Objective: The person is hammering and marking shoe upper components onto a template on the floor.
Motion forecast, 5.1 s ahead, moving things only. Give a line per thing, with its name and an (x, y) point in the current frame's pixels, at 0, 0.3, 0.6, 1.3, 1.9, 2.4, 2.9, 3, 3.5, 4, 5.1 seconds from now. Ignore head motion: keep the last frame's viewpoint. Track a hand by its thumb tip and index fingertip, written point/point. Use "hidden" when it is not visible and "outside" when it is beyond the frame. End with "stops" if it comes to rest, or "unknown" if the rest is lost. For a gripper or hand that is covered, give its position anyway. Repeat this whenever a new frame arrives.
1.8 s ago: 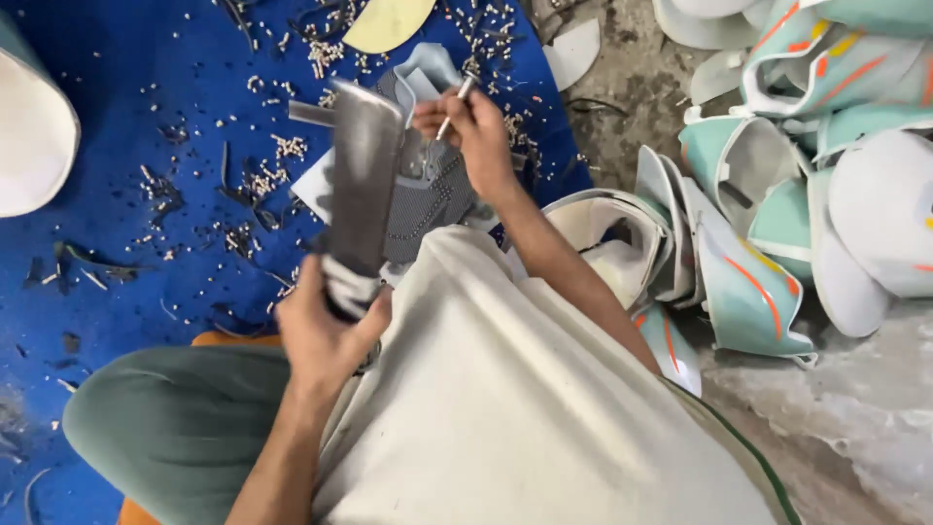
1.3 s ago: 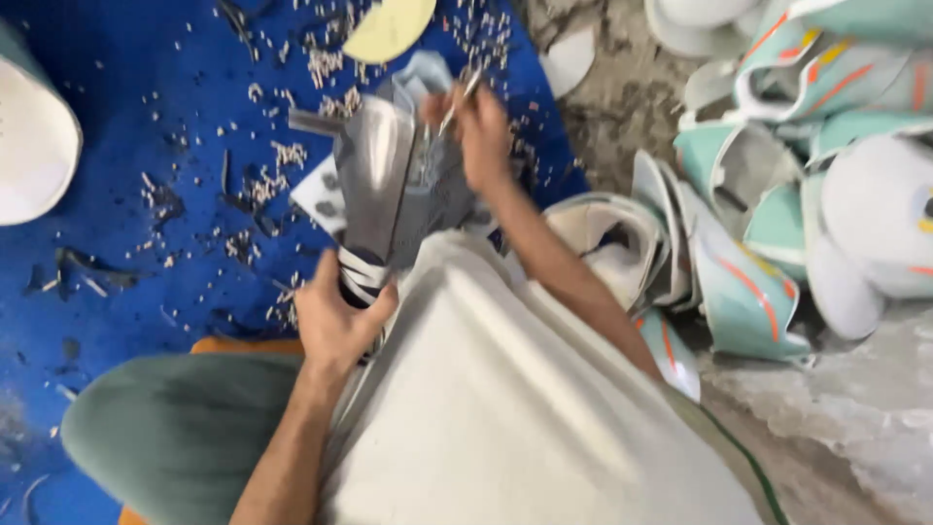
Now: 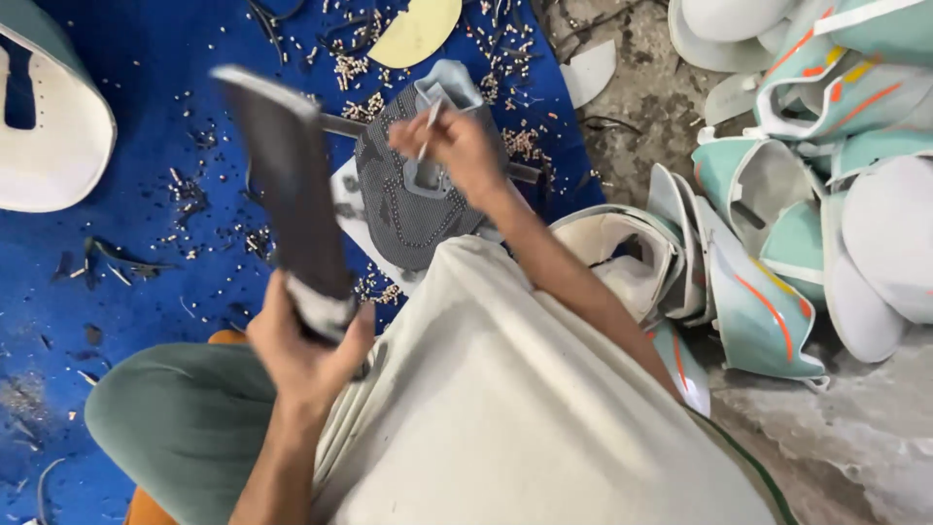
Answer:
flat metal striking bar with wrapped handle: (299, 219) (196, 487) (345, 239) (163, 422) (297, 303) (235, 411) (331, 328) (325, 345) stops
thin metal hole punch: (429, 131) (413, 152) (426, 156) (425, 119) (427, 107) (427, 90) (549, 136) (574, 148) (642, 245) hidden hidden
white and mint shoe upper: (612, 260) (612, 260) (612, 260) (612, 260) (612, 260) (612, 260) (612, 260) (612, 260) (589, 264) (672, 189) (433, 89)
left hand: (367, 307)/(323, 278) (379, 378)/(307, 343) (382, 300)/(343, 283) (347, 299)/(307, 283) (365, 293)/(352, 286) (385, 241)/(352, 207) (331, 357)/(285, 350) (337, 301)/(291, 285) (249, 128)/(252, 119) (302, 212)/(309, 206) (372, 127)/(388, 97)
right hand: (429, 122)/(423, 125) (399, 156)/(395, 158) (413, 153)/(406, 148) (417, 114)/(411, 115) (415, 112)/(410, 106) (418, 89)/(419, 92) (557, 130)/(546, 116) (558, 158)/(551, 144) (629, 246)/(624, 219) (719, 163)/(729, 152) (498, 120)/(474, 83)

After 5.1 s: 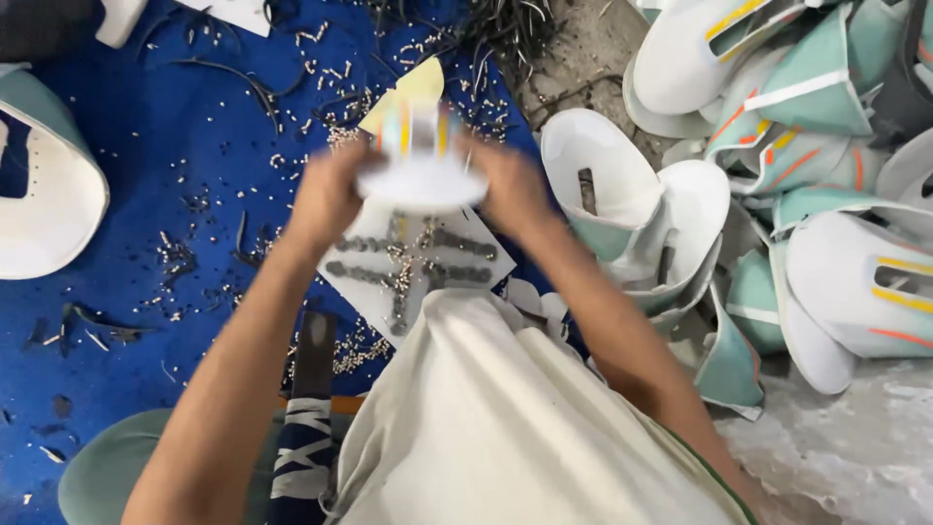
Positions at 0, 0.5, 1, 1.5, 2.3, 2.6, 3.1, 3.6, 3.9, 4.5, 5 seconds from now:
flat metal striking bar with wrapped handle: (308, 408) (308, 408) (308, 408) (308, 408) (302, 319) (415, 283) (264, 489) (228, 470) (389, 285) (354, 244) (390, 256)
thin metal hole punch: hidden hidden (519, 271) (472, 201) (441, 227) (445, 221) (450, 211) (455, 188) (459, 201) (479, 154) (487, 154)
white and mint shoe upper: (420, 157) (417, 228) (429, 226) stops
white square cutting board: (408, 255) (408, 255) (393, 314) (354, 260) stops
left hand: (365, 192)/(381, 167) (399, 324)/(415, 288) (385, 250)/(357, 208) (358, 290)/(330, 235) (356, 423)/(268, 329) (414, 347)/(387, 327) (401, 350)/(375, 340) (403, 378)/(366, 335) (407, 334)/(377, 322) (398, 325)/(368, 308) (411, 319)/(383, 301)
right hand: (479, 184)/(457, 153) (458, 300)/(448, 258) (514, 268)/(514, 246) (461, 207)/(455, 207) (436, 235)/(423, 216) (444, 237)/(432, 228) (439, 215)/(438, 215) (443, 191)/(443, 194) (451, 190)/(447, 196) (473, 150)/(463, 156) (477, 155)/(466, 156)

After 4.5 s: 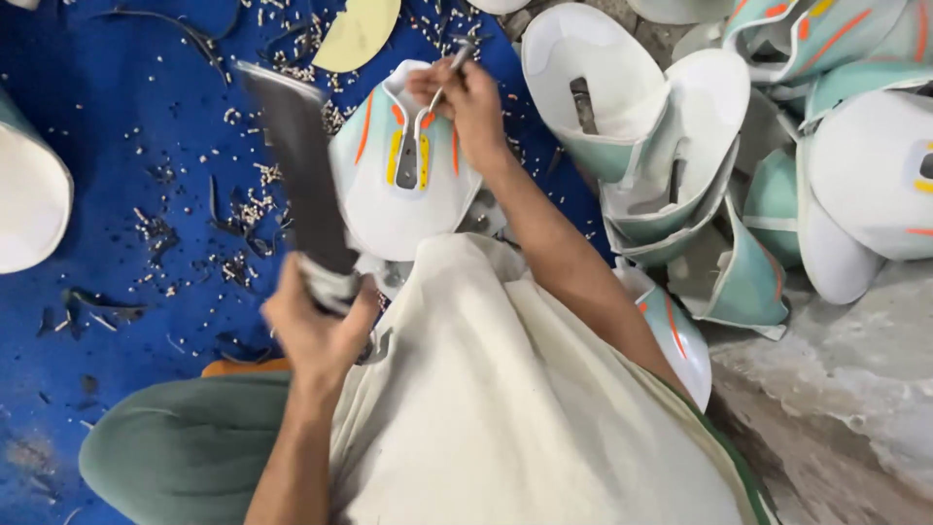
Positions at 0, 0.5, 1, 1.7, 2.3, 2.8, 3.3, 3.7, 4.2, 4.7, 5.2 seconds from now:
flat metal striking bar with wrapped handle: (309, 197) (356, 206) (375, 215) (342, 243) (338, 251) (308, 280) (336, 252) (165, 451) (114, 343) (235, 186) (295, 314)
thin metal hole punch: (449, 76) (458, 75) (451, 101) (379, 172) (386, 150) (389, 131) (396, 113) (404, 86) (404, 72) (397, 73) (449, 81)
left hand: (370, 280)/(336, 266) (387, 272)/(355, 256) (388, 272)/(356, 261) (371, 299)/(331, 272) (364, 296)/(332, 288) (365, 282)/(332, 271) (346, 278)/(306, 273) (361, 270)/(321, 238) (333, 307)/(264, 283) (364, 281)/(311, 251) (329, 360)/(286, 358)
right hand: (441, 72)/(431, 81) (447, 78)/(436, 81) (444, 88)/(438, 94) (378, 168)/(368, 162) (382, 151)/(376, 146) (386, 140)/(379, 137) (387, 119)/(387, 117) (388, 82)/(386, 87) (387, 63)/(388, 74) (375, 86)/(378, 84) (445, 77)/(435, 80)

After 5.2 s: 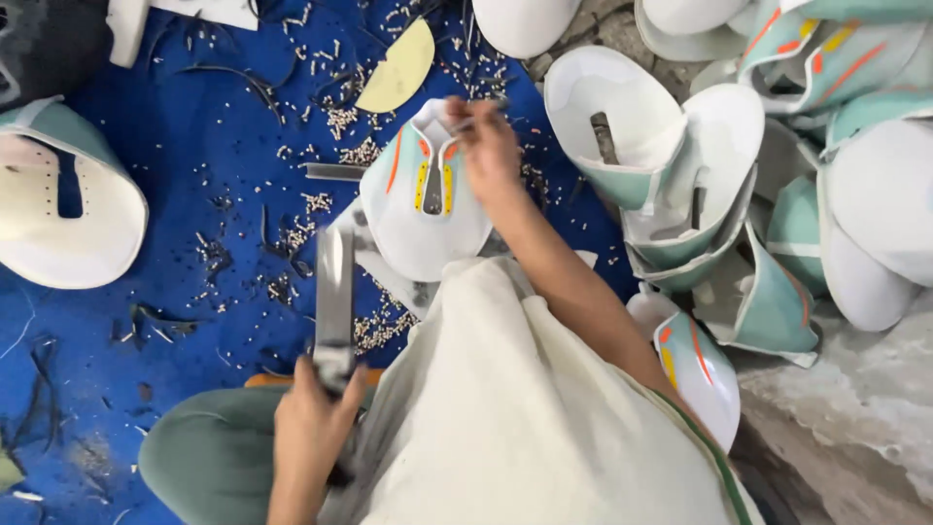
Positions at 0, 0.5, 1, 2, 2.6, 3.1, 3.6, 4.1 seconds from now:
flat metal striking bar with wrapped handle: (334, 328) (357, 371) (357, 371) (357, 371) (357, 371) (365, 354) (274, 402) (343, 262)
thin metal hole punch: (477, 117) (510, 165) (636, 165) hidden (498, 173) (447, 179) (442, 199) (452, 169)
white and mint shoe upper: (612, 128) (612, 128) (617, 115) (434, 131) (421, 197) stops
left hand: (363, 372)/(324, 370) (370, 204)/(337, 184) (302, 265)/(310, 266) (378, 158)/(400, 134) (405, 317)/(411, 281) (379, 400)/(339, 344) (366, 403)/(283, 334) (394, 334)/(357, 319)
right hand: (474, 113)/(464, 116) (511, 167)/(504, 164) (620, 171)/(631, 155) (490, 136)/(472, 99) (485, 189)/(479, 176) (436, 186)/(436, 183) (438, 207)/(418, 187) (453, 153)/(449, 159)

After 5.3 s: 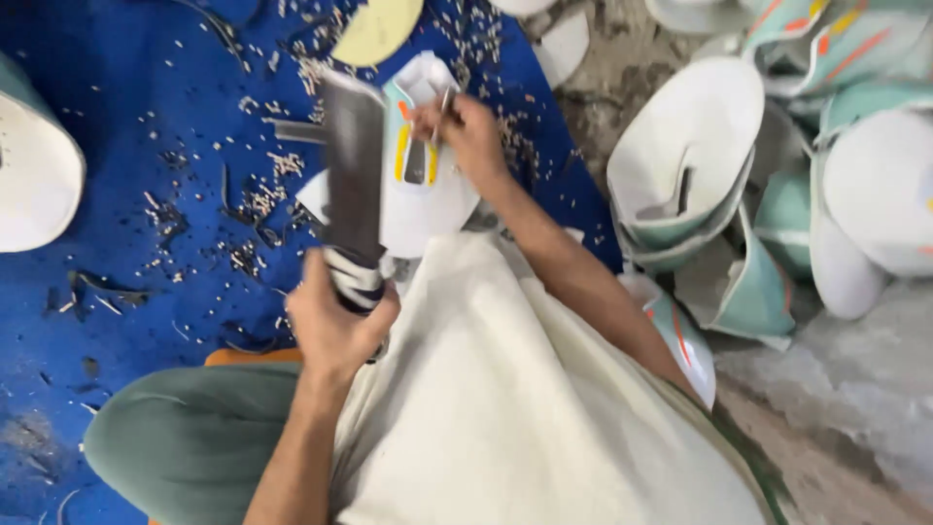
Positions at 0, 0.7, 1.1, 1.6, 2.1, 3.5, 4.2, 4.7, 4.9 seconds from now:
flat metal striking bar with wrapped handle: (354, 204) (312, 195) (384, 201) (220, 431) (281, 243) (197, 455) (354, 210) (368, 177) (292, 175)
thin metal hole punch: (440, 117) (444, 94) (439, 108) (440, 103) (402, 134) (404, 119) (408, 106) (418, 71) (422, 57)
left hand: (387, 291)/(352, 272) (378, 288)/(331, 268) (399, 266)/(365, 249) (386, 284)/(326, 266) (356, 321)/(311, 304) (356, 319)/(305, 304) (376, 269)/(340, 252) (371, 256)/(339, 250) (353, 274)/(312, 260)
right hand: (432, 112)/(427, 119) (447, 73)/(437, 84) (427, 106)/(419, 99) (433, 98)/(429, 105) (406, 121)/(403, 122) (390, 120)/(390, 126) (403, 113)/(397, 109) (394, 110)/(385, 105) (416, 55)/(406, 66)

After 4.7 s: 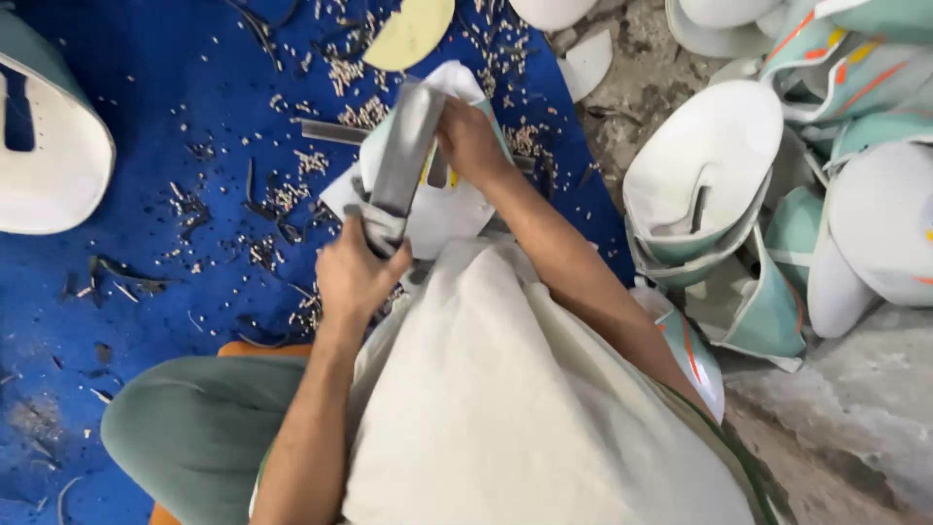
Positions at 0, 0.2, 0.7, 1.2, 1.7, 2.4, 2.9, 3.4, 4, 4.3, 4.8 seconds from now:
flat metal striking bar with wrapped handle: (398, 175) (330, 169) (362, 225) (353, 339) stops
thin metal hole punch: (448, 74) (453, 61) (451, 98) (671, 146) (756, 194) hidden hidden (510, 172) (548, 189) (575, 170) (457, 147)
white and mint shoe upper: (703, 165) (703, 165) (703, 165) (703, 165) (662, 148) (465, 26) (441, 166) (428, 175) (439, 167) (435, 172) (430, 172)
white square cutting board: (343, 197) (343, 197) (343, 197) (343, 197) (343, 197) (343, 197) (343, 197) (343, 197) (396, 247) (390, 253) (374, 223)
left hand: (396, 252)/(365, 245) (382, 268)/(343, 253) (387, 282)/(344, 268) (361, 257)/(323, 226) (270, 132)/(267, 134) (403, 77)/(429, 42) (429, 271)/(439, 238) (376, 215)/(331, 179) (370, 179)/(350, 172) (372, 181)/(352, 174) (376, 339)/(329, 290)
right hand: (423, 111)/(415, 105) (447, 58)/(437, 68) (458, 87)/(444, 89) (647, 141)/(644, 131) (706, 177)/(730, 165) (506, 78)/(507, 35) (486, 241)/(477, 202) (497, 166)/(500, 143) (546, 190)/(540, 167) (560, 170)/(560, 158) (450, 147)/(447, 142)

